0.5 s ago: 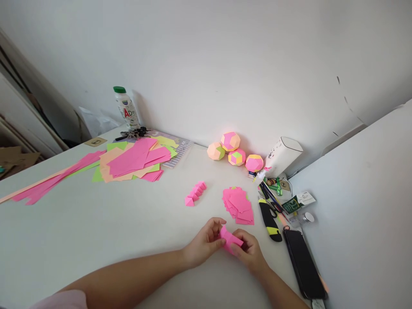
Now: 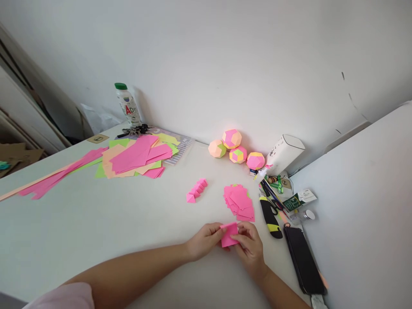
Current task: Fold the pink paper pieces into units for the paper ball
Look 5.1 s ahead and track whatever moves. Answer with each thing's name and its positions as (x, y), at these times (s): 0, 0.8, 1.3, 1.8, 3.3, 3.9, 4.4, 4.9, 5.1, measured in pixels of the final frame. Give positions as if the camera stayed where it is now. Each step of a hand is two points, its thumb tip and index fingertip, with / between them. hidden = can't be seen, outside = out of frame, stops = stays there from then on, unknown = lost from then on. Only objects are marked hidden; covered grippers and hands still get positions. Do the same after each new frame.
left hand: (228, 227)/(231, 240) (232, 235)/(232, 239) (233, 234)/(229, 239) (232, 234)/(230, 239) (232, 233)/(228, 238) (231, 242)/(228, 245) (230, 233)/(229, 239) (232, 239)/(228, 240) (231, 235)/(225, 237)
right hand: (237, 238)/(230, 237) (233, 235)/(231, 236) (233, 234)/(232, 236) (232, 234)/(233, 233) (234, 231)/(234, 239) (233, 242)/(230, 242) (237, 235)/(240, 241) (233, 236)/(233, 241) (237, 233)/(236, 238)

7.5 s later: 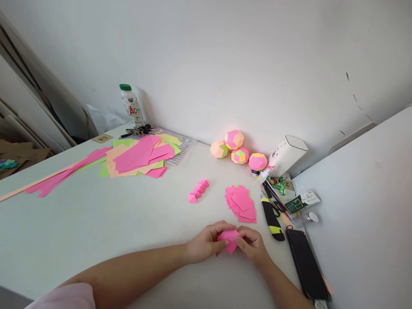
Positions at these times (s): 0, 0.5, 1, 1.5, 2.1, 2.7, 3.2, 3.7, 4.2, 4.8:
left hand: (232, 242)/(238, 230) (233, 241)/(237, 233) (232, 239)/(238, 236) (232, 240)/(235, 248) (230, 238)/(228, 241) (231, 235)/(229, 235) (232, 233)/(226, 235) (231, 233)/(224, 237) (231, 234)/(225, 238) (229, 229)/(223, 234)
right hand: (236, 237)/(234, 245) (235, 236)/(234, 240) (235, 235)/(235, 234) (236, 235)/(235, 237) (240, 230)/(238, 238) (233, 235)/(229, 231) (232, 237)/(227, 236) (233, 238)/(228, 240) (232, 238)/(228, 242) (234, 236)/(232, 241)

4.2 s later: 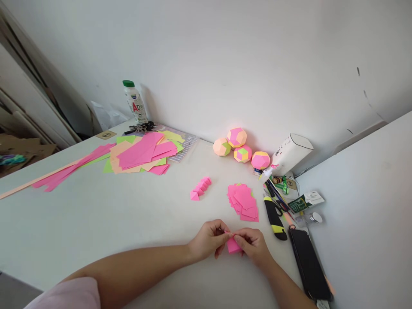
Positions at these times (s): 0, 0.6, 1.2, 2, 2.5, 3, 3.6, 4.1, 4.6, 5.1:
small pink paper square: (233, 244) (234, 241) (231, 246) (229, 242) (236, 238) (232, 244) (234, 234) (231, 232) stops
left hand: (234, 232)/(227, 236) (232, 228)/(225, 232) (229, 240)/(227, 240) (230, 239)/(227, 240) (229, 227)/(224, 229) (233, 239)/(226, 242) (230, 223)/(228, 226) (230, 226)/(226, 223) (228, 236)/(236, 226) (229, 235)/(236, 231)
right hand: (235, 236)/(230, 240) (236, 234)/(234, 240) (235, 238)/(235, 245) (234, 237)/(235, 243) (242, 232)/(243, 239) (236, 237)/(238, 243) (239, 231)/(236, 230) (236, 234)/(234, 228) (234, 237)/(233, 231) (236, 235)/(238, 238)

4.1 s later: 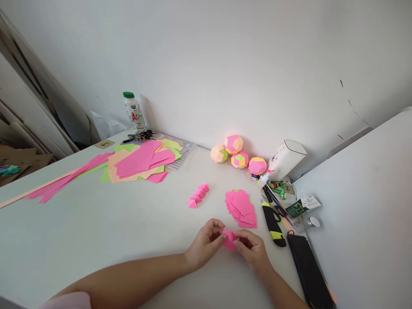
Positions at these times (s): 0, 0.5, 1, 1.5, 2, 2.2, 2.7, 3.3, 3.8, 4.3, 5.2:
small pink paper square: (229, 239) (229, 239) (229, 240) (230, 242) (230, 243) (230, 244) (230, 244) (229, 244) (228, 248) stops
left hand: (228, 233)/(224, 230) (226, 243)/(233, 233) (227, 242)/(234, 238) (231, 241)/(233, 248) (230, 243)/(232, 251) (230, 243)/(231, 253) (230, 243)/(231, 249) (229, 240)/(229, 248) (231, 240)/(229, 248) (230, 241)/(230, 250) (227, 247)/(227, 253)
right hand: (234, 242)/(232, 235) (232, 244)/(231, 238) (234, 242)/(236, 245) (235, 240)/(239, 238) (236, 239)/(236, 240) (236, 240)/(237, 241) (238, 239)/(238, 243) (238, 239)/(235, 237) (234, 242)/(230, 242) (233, 242)/(231, 242) (230, 247)/(227, 243)

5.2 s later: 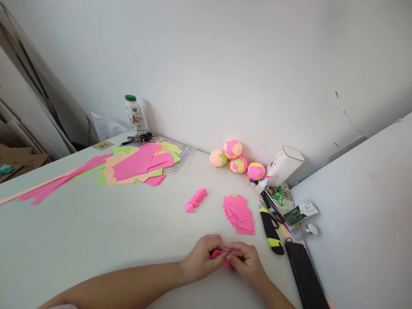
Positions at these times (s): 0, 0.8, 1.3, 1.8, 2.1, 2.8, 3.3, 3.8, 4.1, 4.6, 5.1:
small pink paper square: (223, 258) (225, 254) (224, 258) (226, 249) (227, 248) (226, 252) (226, 241) (229, 243) (230, 241) (224, 251) (226, 245)
left hand: (223, 255)/(224, 261) (220, 246)/(217, 249) (223, 252)/(221, 260) (223, 238)/(222, 247) (224, 239)/(230, 248) (227, 246)/(229, 234) (224, 240)/(222, 244) (227, 248)/(225, 258) (225, 245)/(227, 239) (225, 258)/(228, 240) (223, 252)/(232, 239)
right hand: (227, 255)/(224, 251) (231, 249)/(227, 248) (228, 251)/(227, 256) (240, 240)/(239, 240) (234, 242)/(233, 242) (232, 245)/(230, 245) (232, 247)/(231, 253) (235, 243)/(236, 245) (233, 246)/(231, 247) (230, 248)/(236, 258) (230, 250)/(231, 257)

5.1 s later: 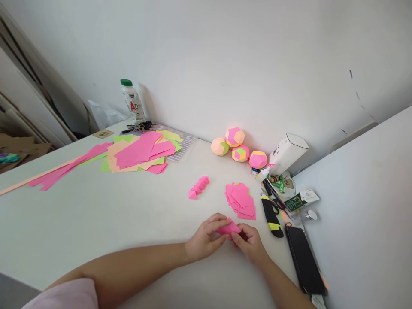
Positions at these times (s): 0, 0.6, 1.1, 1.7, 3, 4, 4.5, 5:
left hand: (226, 235)/(235, 223) (229, 233)/(234, 237) (230, 235)/(237, 234) (229, 236)/(236, 238) (229, 236)/(232, 241) (228, 233)/(228, 239) (228, 233)/(229, 237) (228, 231)/(226, 239)
right hand: (232, 233)/(233, 239) (234, 232)/(237, 236) (235, 230)/(236, 229) (235, 231)/(237, 232) (237, 230)/(238, 232) (241, 227)/(239, 232) (234, 233)/(232, 232) (232, 234)/(230, 232)

